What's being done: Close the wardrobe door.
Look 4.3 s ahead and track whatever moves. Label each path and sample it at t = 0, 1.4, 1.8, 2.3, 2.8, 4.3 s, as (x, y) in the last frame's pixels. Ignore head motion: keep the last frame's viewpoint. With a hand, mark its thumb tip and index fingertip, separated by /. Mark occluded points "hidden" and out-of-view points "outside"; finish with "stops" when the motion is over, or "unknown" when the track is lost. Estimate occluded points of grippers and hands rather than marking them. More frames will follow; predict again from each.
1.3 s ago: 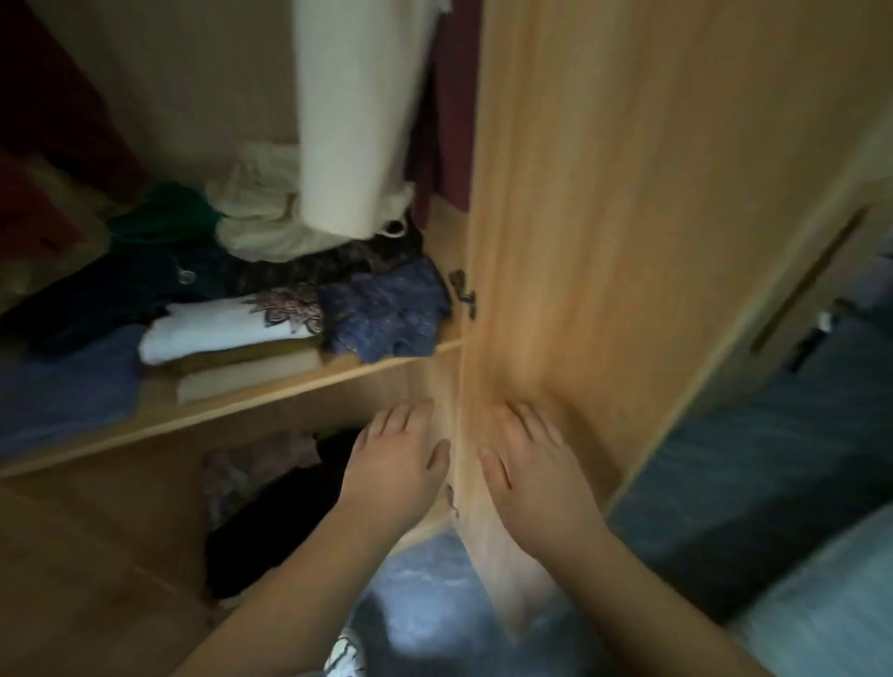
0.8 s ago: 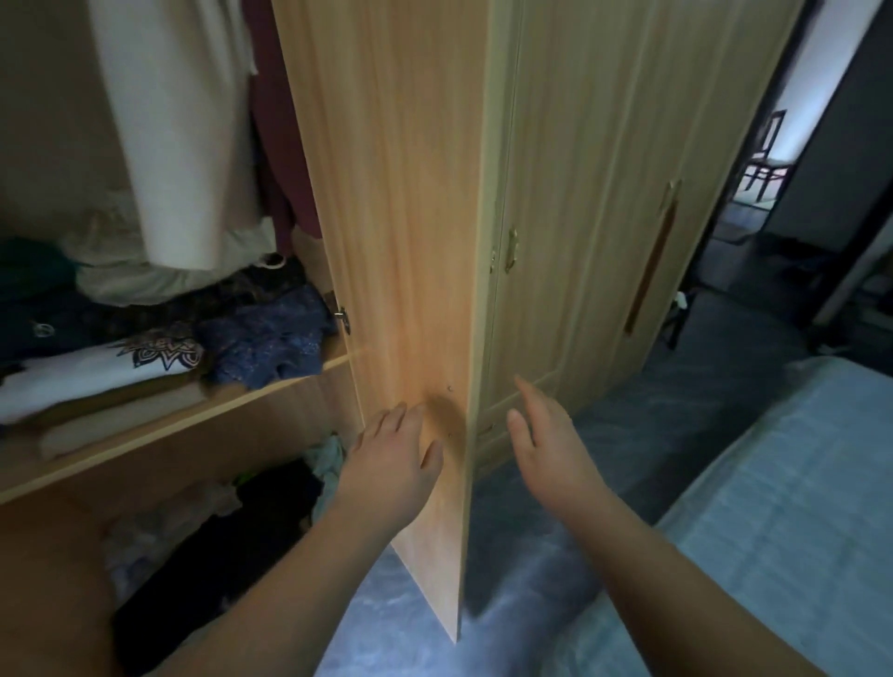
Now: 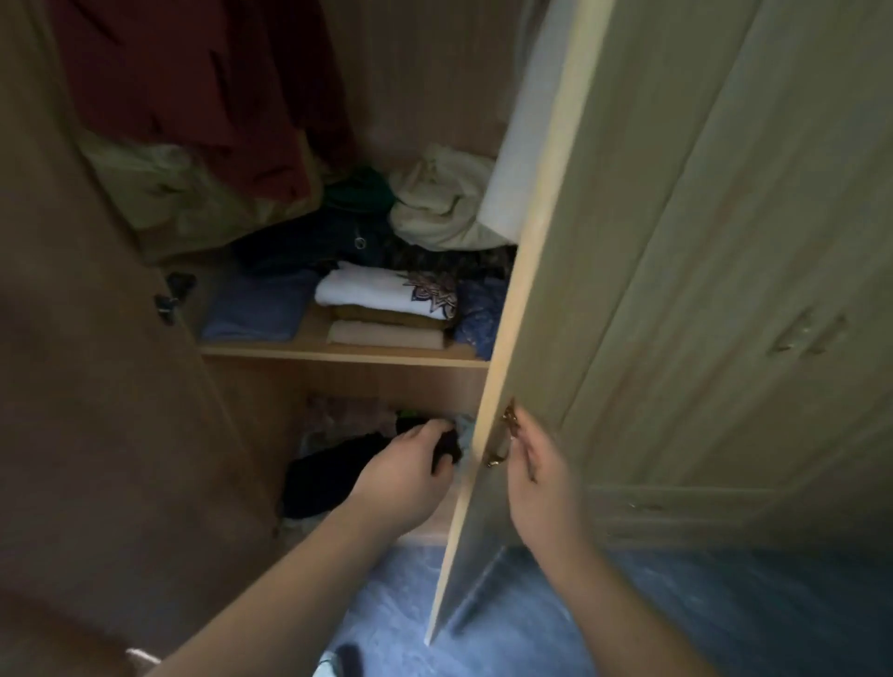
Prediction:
light wooden wardrobe door: (565, 293) (256, 445) stops
light wooden wardrobe door: (98, 391) (98, 391) (98, 391) (98, 391) outside (265, 189)
left hand: (451, 454)/(453, 424) (354, 440)/(352, 393) (72, 593)/(82, 526) outside outside (376, 298)/(381, 279)
right hand: (510, 441)/(506, 401) (401, 421)/(409, 379) (248, 507)/(256, 448) outside/(1, 460) (15, 450)/(38, 394) (404, 267)/(394, 217)

